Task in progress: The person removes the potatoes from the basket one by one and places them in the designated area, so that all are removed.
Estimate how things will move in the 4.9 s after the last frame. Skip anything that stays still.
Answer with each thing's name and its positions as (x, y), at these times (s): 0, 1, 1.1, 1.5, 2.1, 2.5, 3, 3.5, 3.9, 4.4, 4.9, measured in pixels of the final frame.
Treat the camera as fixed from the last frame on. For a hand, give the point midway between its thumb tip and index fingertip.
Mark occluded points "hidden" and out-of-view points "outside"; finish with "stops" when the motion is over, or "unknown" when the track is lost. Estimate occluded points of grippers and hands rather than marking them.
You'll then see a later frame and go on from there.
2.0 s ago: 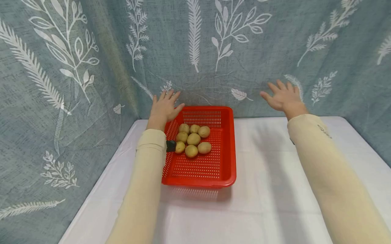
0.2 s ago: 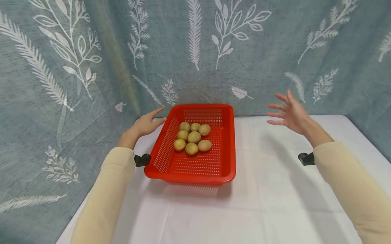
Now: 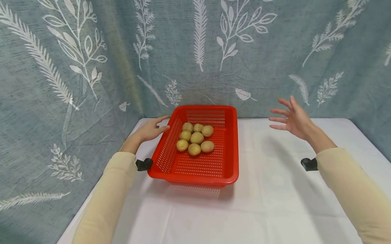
left hand: (162, 122) (162, 134) stops
right hand: (273, 98) (274, 107) (274, 107) (270, 104) (273, 101) (270, 99) (253, 93) (231, 91) (213, 92) (204, 96) (195, 102)

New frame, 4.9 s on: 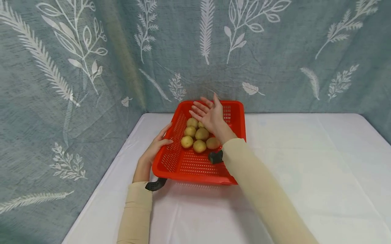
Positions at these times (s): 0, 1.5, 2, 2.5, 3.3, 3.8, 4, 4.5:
yellow potato: (212, 127) (212, 127) (212, 127) (211, 127) (211, 126) (211, 127) (212, 125) (210, 117)
right hand: (200, 97) (210, 113) (206, 121) (204, 125) (202, 126) (204, 127) (205, 124) (203, 112)

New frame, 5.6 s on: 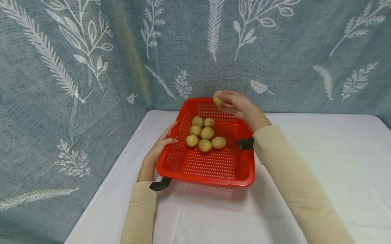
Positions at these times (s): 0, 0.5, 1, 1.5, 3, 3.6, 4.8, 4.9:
yellow potato: (219, 98) (230, 97) (246, 96) (260, 103) (278, 130) (273, 133) stops
right hand: (212, 94) (221, 92) (237, 91) (250, 99) (269, 125) (263, 128) (276, 119) (276, 118)

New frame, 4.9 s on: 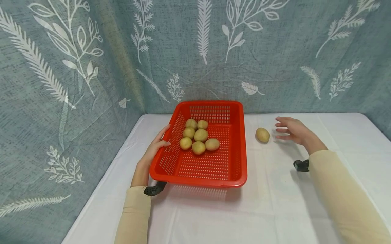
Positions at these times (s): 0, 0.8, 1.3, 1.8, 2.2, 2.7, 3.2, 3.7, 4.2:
right hand: (267, 118) (260, 101) (236, 91) (215, 86) (206, 88) (201, 98) (199, 104) (202, 114) (199, 130)

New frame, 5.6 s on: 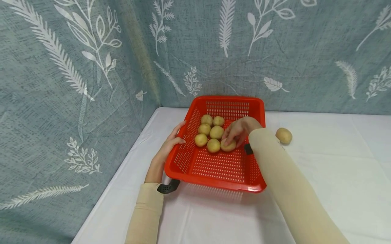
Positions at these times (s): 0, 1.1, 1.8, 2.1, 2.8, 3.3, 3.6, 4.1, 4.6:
yellow potato: (229, 144) (227, 139) (235, 118) (248, 108) (281, 103) (303, 111) (309, 119) (301, 131) (301, 134)
right hand: (215, 143) (214, 139) (221, 117) (233, 107) (265, 99) (289, 106) (292, 115) (285, 127) (290, 129)

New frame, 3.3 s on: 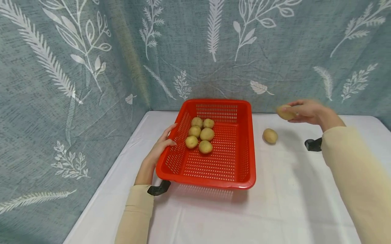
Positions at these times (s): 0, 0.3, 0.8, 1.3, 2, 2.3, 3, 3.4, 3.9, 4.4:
yellow potato: (286, 113) (292, 119) (286, 131) (285, 134) stops
right hand: (273, 108) (277, 116) (270, 128) (275, 129) (274, 129) (274, 129) (276, 131) (281, 128) (291, 120) (296, 105)

